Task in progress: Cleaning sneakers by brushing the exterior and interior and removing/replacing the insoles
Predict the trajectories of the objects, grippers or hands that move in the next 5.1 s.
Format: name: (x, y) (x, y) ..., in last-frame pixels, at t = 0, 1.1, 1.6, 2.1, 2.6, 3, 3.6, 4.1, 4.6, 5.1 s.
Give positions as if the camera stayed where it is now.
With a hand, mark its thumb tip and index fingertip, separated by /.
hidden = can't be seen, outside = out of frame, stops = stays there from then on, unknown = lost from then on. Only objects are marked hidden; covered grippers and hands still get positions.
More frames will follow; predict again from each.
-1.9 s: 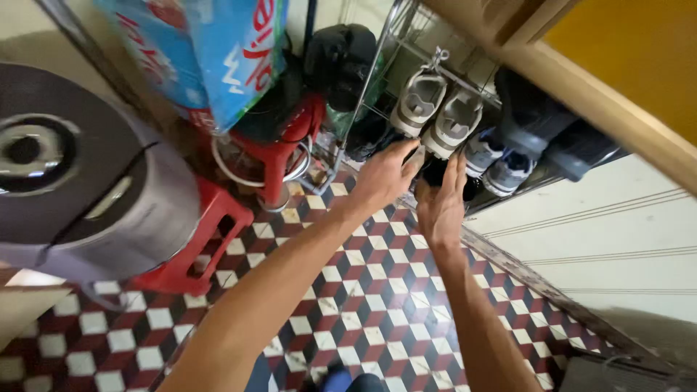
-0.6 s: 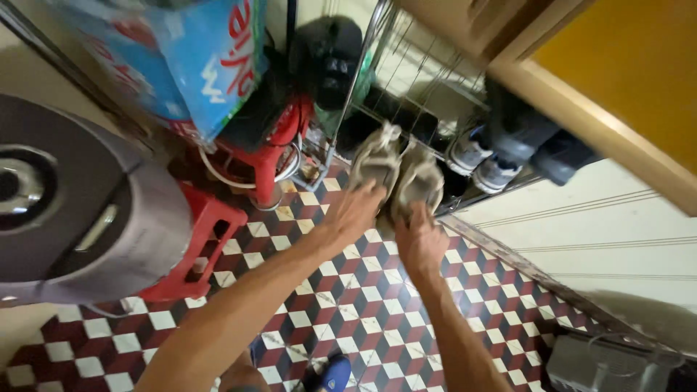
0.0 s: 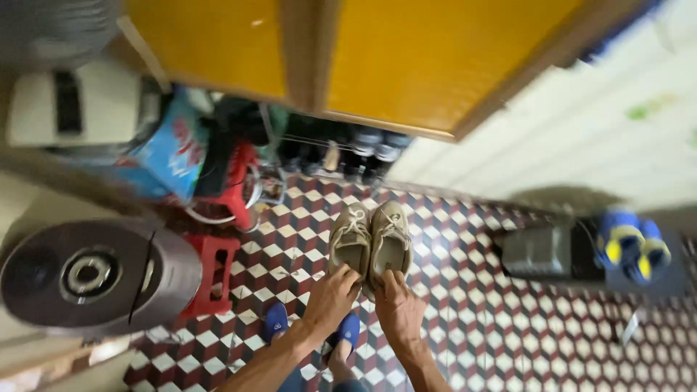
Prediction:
beige lace-up sneaker: (350, 245) outside outside outside outside outside outside outside stops
beige lace-up sneaker: (391, 244) outside outside outside outside outside outside outside outside outside
left hand: (360, 287)/(357, 280) outside outside outside outside outside outside outside outside outside
right hand: (381, 283)/(384, 285) outside outside outside outside outside outside outside outside outside

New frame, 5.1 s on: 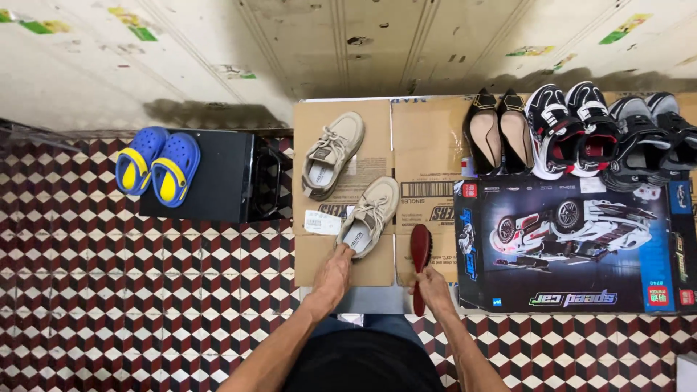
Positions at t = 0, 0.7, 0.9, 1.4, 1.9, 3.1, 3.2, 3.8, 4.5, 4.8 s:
beige lace-up sneaker: (368, 217) (380, 214) (394, 215) (422, 230) (413, 230) (374, 234) (371, 235) (390, 233) (399, 212) (386, 219)
red-handled shoe brush: (419, 261) (453, 300) (467, 268) (474, 154) (468, 158) (392, 209) (386, 210) (418, 171) (404, 158) (404, 205)
left hand: (346, 265)/(355, 255) (388, 203)/(392, 202) (382, 210)/(392, 208) (420, 241)/(429, 235) (416, 239)/(419, 226) (405, 240)/(398, 235) (404, 244)/(399, 235) (388, 234)/(395, 216) (366, 230)/(388, 209) (367, 238)/(380, 227)
right hand: (419, 273)/(416, 279) (452, 323)/(449, 338) (472, 302)/(467, 311) (466, 199)/(479, 216) (473, 203)/(473, 212) (448, 246)/(445, 242) (432, 258)/(436, 249) (453, 219)/(454, 219) (447, 213)/(455, 213) (458, 258)/(462, 253)

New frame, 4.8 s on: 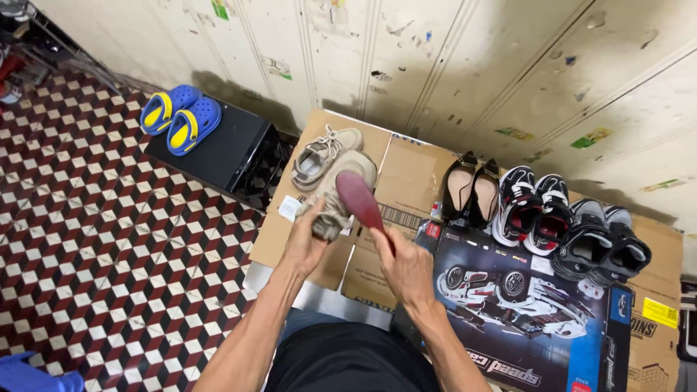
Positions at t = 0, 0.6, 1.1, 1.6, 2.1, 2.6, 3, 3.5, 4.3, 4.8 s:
beige lace-up sneaker: (337, 196) (371, 199) (318, 144) (308, 139) (341, 162) (306, 196) (330, 208) (357, 232) (370, 230) (372, 229)
red-handled shoe brush: (360, 203) (371, 162) (377, 243) (371, 226) (410, 245) (362, 194) (373, 195) (407, 252) (401, 255) (402, 253)
left hand: (314, 204)/(328, 200) (317, 193)/(332, 181) (288, 160)/(298, 144) (275, 161)/(282, 143) (331, 173)/(340, 172) (360, 228)/(360, 227) (346, 254)/(353, 245) (370, 241)/(368, 240) (354, 251)/(354, 249) (353, 245)/(353, 246)
right hand: (375, 234)/(382, 237) (387, 202)/(388, 201) (388, 277)/(389, 277) (385, 259)/(385, 263) (416, 272)/(417, 279) (375, 221)/(368, 241) (385, 215)/(395, 224) (416, 271)/(423, 278) (408, 272)/(412, 276) (409, 271)/(412, 277)

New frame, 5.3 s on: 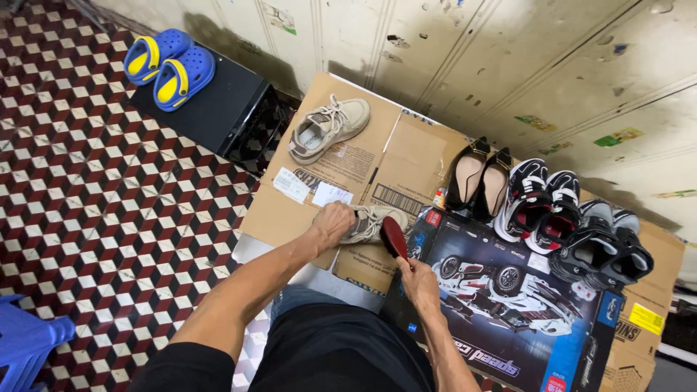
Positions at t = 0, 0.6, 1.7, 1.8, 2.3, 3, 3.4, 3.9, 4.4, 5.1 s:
beige lace-up sneaker: (367, 223) (365, 263) stops
red-handled shoe brush: (394, 240) (392, 239) (429, 245) (403, 248) (349, 238) (396, 224) (397, 222) (409, 220) (350, 229) (416, 216)
white and blue insole: hidden (345, 228) (352, 223) (361, 222) (365, 211) (346, 234) (342, 236) (329, 213) (361, 230) (367, 219)
left hand: (340, 221)/(342, 217) (334, 227)/(337, 224) (326, 239)/(328, 232) (335, 240)/(337, 231) (329, 227)/(338, 222) (318, 243)/(325, 241) (310, 244)/(316, 241) (305, 236)/(307, 222) (318, 253)/(333, 234) (332, 252)/(341, 227)
right hand: (400, 259)/(404, 263) (396, 258)/(400, 267) (426, 272)/(417, 286) (407, 281)/(407, 274) (361, 265)/(363, 263) (400, 243)/(403, 249) (399, 241)/(404, 244) (412, 244)/(412, 254) (363, 256)/(365, 252) (395, 236)/(388, 248)

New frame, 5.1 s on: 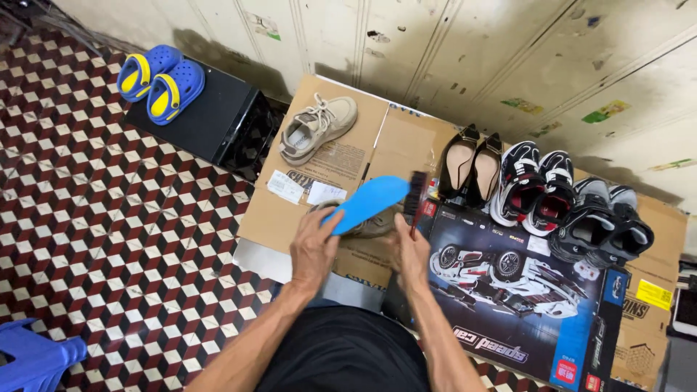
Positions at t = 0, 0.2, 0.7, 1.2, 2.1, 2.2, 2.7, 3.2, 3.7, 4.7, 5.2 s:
beige lace-up sneaker: (365, 224) (365, 224) (365, 224) (365, 224) (365, 224) (365, 224) (369, 212) (363, 212) (350, 203) (362, 224) (354, 206)
red-handled shoe brush: (416, 201) (436, 186) (412, 171) (406, 205) (454, 242) stops
white and blue insole: (367, 204) (395, 199) (376, 206) (348, 167) (372, 218) (387, 218) (427, 241) (423, 234) (408, 262) (408, 276) (379, 261)
left hand: (335, 238)/(343, 213) (364, 252)/(371, 221) (373, 203)/(380, 204) (337, 166)/(357, 168) (369, 210)/(372, 224) (381, 216)/(387, 225) (349, 218)/(347, 219) (345, 222)/(339, 222) (365, 235)/(366, 243) (365, 225)/(366, 217) (365, 227)/(367, 217)
right hand: (396, 221)/(391, 235) (413, 203)/(405, 217) (397, 210)/(393, 207) (411, 238)/(413, 230) (382, 253)/(406, 222) (386, 253)/(403, 229) (422, 261)/(416, 265) (413, 263)/(412, 260) (397, 285)/(393, 283) (404, 309)/(417, 295) (387, 285)/(394, 270)

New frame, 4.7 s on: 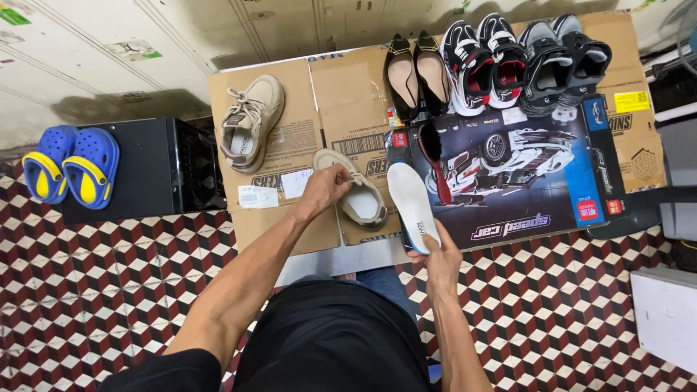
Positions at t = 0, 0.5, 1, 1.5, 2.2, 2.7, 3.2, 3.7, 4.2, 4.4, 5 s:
beige lace-up sneaker: (351, 188) (336, 178) (339, 171) (340, 147) (349, 150) (340, 148) (342, 150) (339, 147) (332, 146) (332, 98) (346, 5)
white and blue insole: (413, 207) (381, 210) (375, 198) (360, 186) (368, 191) (366, 189) (369, 192) (368, 192) (363, 186) (366, 160) (366, 97)
left hand: (349, 185)/(346, 177) (350, 186)/(347, 177) (354, 184)/(348, 174) (351, 181)/(347, 175) (350, 181)/(347, 174) (350, 180)/(346, 174) (350, 179)/(347, 172) (352, 177)/(347, 171) (321, 202)/(307, 182) (313, 197)/(299, 178) (325, 178)/(315, 164)
right hand: (425, 237)/(430, 218) (400, 226)/(398, 209) (383, 227)/(398, 189) (358, 197)/(359, 183) (382, 198)/(388, 198) (381, 205)/(382, 199) (382, 219)/(378, 208) (378, 213)/(374, 204) (379, 203)/(378, 202) (372, 179)/(374, 180) (359, 113)/(365, 116)

